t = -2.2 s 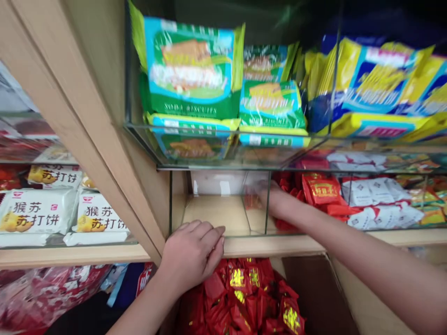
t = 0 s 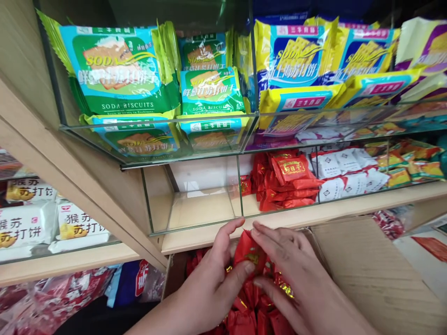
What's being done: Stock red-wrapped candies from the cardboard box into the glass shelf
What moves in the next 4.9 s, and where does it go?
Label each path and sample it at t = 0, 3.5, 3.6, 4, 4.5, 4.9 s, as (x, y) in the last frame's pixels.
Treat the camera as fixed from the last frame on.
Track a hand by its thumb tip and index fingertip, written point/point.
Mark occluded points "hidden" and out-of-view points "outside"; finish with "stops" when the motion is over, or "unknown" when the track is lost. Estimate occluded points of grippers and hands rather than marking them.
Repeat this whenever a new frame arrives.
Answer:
red candy packet with gold print: (250, 254) (245, 190) stops
red candy packet with gold print: hidden hidden hidden hidden (249, 279) (237, 292)

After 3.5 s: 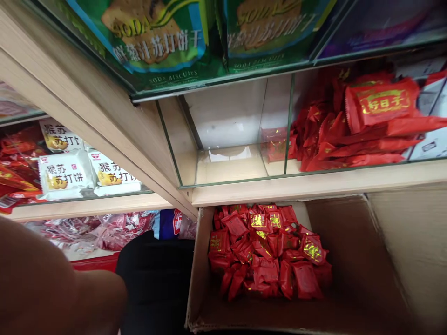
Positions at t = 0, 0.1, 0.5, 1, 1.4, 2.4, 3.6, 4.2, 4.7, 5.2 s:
red candy packet with gold print: hidden hidden hidden (272, 234) (260, 243) (274, 149) (280, 152) stops
red candy packet with gold print: hidden hidden hidden hidden hidden hidden (266, 248) (263, 248) (260, 248) (340, 143)

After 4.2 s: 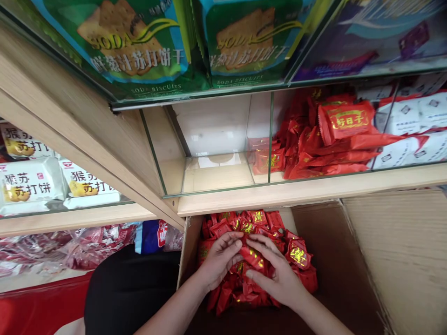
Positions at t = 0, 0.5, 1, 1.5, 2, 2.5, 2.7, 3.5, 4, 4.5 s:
red candy packet with gold print: (253, 258) (250, 258) (317, 155) (277, 162) (273, 164) (273, 157) (284, 155) (284, 155) (284, 155) hidden
stack of red candy packets: (344, 136) (344, 136) (344, 136) (344, 136) (344, 136) (344, 136) (344, 136) (363, 123) (348, 127) (357, 127)
left hand: (242, 243)/(243, 235) (250, 256)/(245, 243) (241, 245)/(241, 240) (245, 253)/(243, 251) (249, 258)/(246, 259) (257, 250)/(260, 248) (279, 233)/(311, 219) (366, 133)/(331, 97) (363, 85)/(342, 87) (373, 160)/(377, 81)
right hand: (252, 268)/(247, 241) (252, 252)/(251, 252) (329, 168)/(338, 120) (287, 164)/(282, 159) (293, 163)/(284, 169) (295, 162)/(281, 166) (342, 143)/(321, 128) (375, 149)/(383, 108) (350, 151)/(376, 89) (349, 153)/(371, 106)

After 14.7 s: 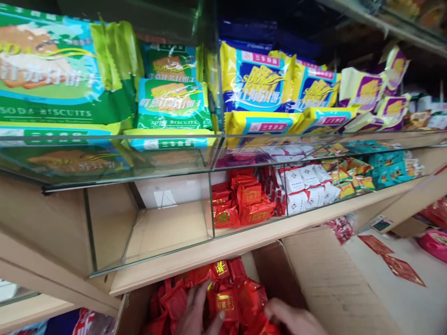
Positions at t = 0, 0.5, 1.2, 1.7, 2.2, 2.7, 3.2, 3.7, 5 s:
red candy packet with gold print: hidden (249, 313) (246, 331) outside (298, 209) (254, 182) (258, 183) (249, 183) (249, 183)
red candy packet with gold print: hidden hidden hidden hidden (220, 324) (220, 324) (220, 324) (225, 317) (278, 275)
left hand: (224, 312)/(211, 284) (219, 303)/(214, 290) (237, 291)/(246, 299) (223, 292)/(231, 298) (256, 252)/(271, 223) (257, 188)/(243, 176) (263, 189)/(245, 176) (267, 256)/(288, 241) (219, 317)/(228, 300)

